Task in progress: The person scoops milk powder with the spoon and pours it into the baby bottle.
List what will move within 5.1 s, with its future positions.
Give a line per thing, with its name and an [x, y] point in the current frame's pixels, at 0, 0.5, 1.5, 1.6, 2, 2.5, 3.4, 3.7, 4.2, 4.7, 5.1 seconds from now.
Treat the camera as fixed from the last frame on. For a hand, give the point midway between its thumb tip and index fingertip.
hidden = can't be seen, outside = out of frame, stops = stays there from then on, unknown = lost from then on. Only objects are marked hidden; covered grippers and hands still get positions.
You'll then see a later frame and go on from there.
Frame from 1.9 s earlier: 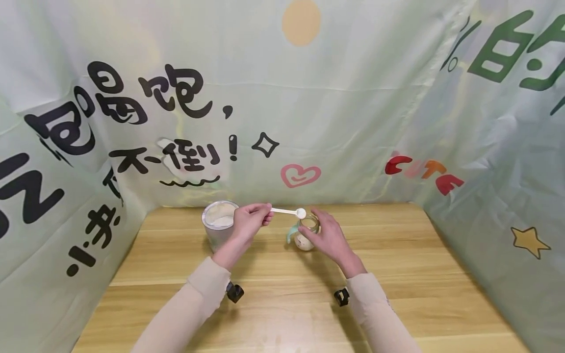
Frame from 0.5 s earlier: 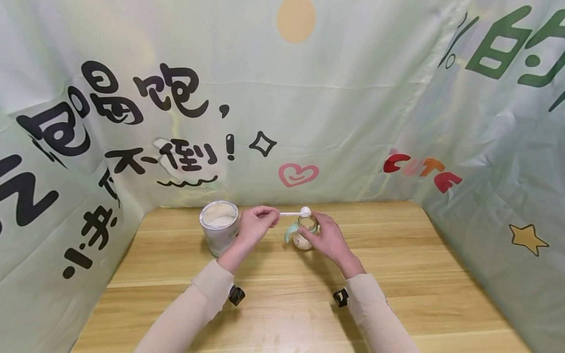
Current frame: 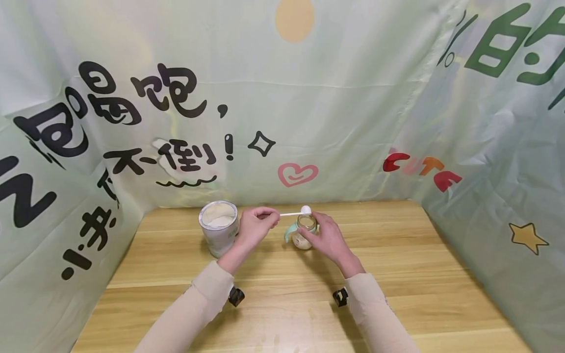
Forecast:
white plastic measuring spoon: [294, 213] [293, 213] [294, 215] [294, 215] [293, 213] [288, 209] [264, 201] [251, 199] [230, 200] [217, 203] [211, 208]
left hand: [283, 215] [282, 216] [281, 215] [281, 214] [280, 212] [275, 207] [248, 199] [234, 199] [213, 201] [200, 205] [194, 209]
right hand: [309, 221] [309, 222] [309, 222] [309, 222] [308, 222] [309, 221] [294, 215] [288, 213] [272, 211] [255, 214] [245, 217]

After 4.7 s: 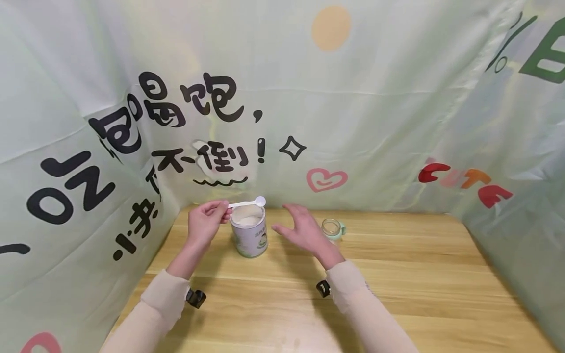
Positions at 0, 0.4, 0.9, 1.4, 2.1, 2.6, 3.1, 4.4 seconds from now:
white plastic measuring spoon: [247, 203] [242, 207] [233, 211] [236, 212] [240, 214] [241, 218] [241, 218] [236, 217]
left hand: [231, 203] [226, 207] [218, 210] [225, 211] [237, 216] [239, 220] [241, 219] [232, 209]
right hand: [283, 216] [273, 218] [263, 218] stops

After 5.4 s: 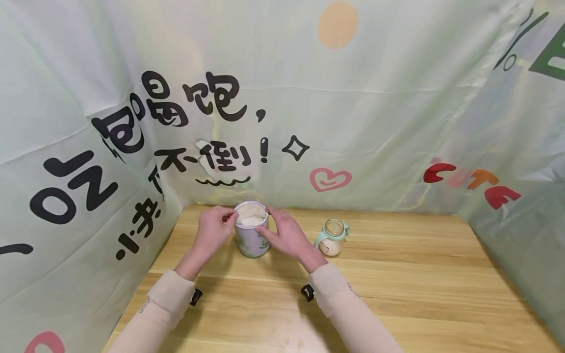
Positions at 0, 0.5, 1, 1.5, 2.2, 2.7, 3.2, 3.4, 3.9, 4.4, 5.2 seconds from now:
white plastic measuring spoon: [239, 217] [245, 219] [247, 220] [248, 221] [239, 216] [242, 215] [239, 212] [239, 209] [247, 206] [261, 205] [283, 204]
left hand: [241, 215] [248, 221] [250, 222] [251, 223] [236, 209] [228, 207] [224, 206] [224, 205] [233, 204] [245, 203] [269, 202]

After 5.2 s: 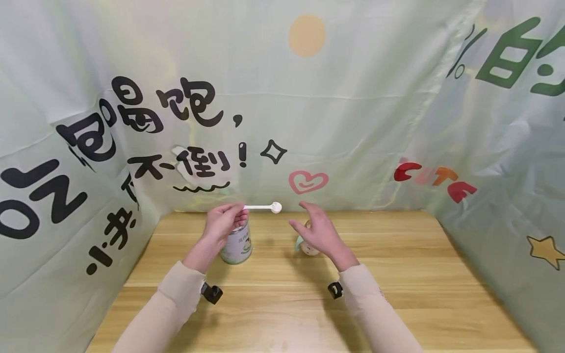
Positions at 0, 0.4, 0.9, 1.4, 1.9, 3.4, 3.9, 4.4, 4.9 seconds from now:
white plastic measuring spoon: [263, 207] [272, 207] [281, 209] [287, 213] [291, 214] [300, 219] stops
left hand: [249, 205] [258, 204] [267, 206] [274, 209] [279, 211] [290, 217] [291, 220] stops
right hand: [299, 213] [307, 215] [313, 219] [316, 224] [319, 228] stops

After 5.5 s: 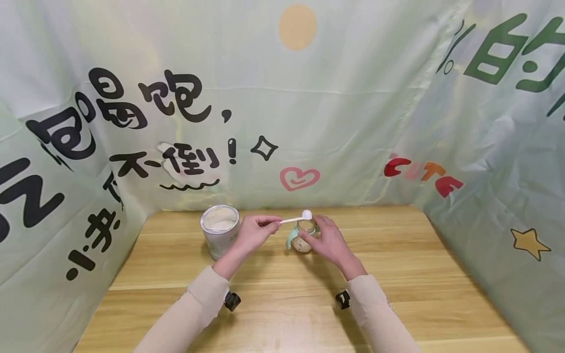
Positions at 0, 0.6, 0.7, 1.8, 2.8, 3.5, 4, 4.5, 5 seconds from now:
white plastic measuring spoon: [296, 219] [289, 214] [288, 214] [246, 206] [219, 208] [211, 214] [212, 217] [215, 217] [215, 220]
left hand: [285, 223] [279, 213] [277, 212] [232, 202] [203, 206] [195, 212] [201, 215] [209, 219] [214, 222]
right hand: [310, 226] [308, 218] [307, 216] [280, 213] [255, 218] [239, 221] stops

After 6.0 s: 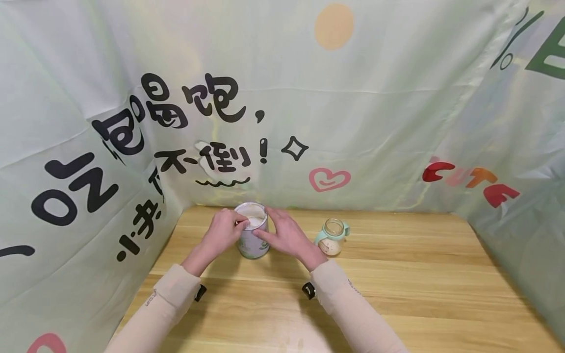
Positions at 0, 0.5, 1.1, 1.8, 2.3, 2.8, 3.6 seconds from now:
white plastic measuring spoon: [250, 223] [249, 221] [249, 222] [244, 215] [245, 216] [243, 213] [249, 205]
left hand: [253, 225] [253, 224] [252, 223] [245, 210] [234, 207] [227, 207] [233, 202]
right hand: [264, 219] [263, 219] [263, 219] [263, 218] [263, 219] [263, 219] [276, 215]

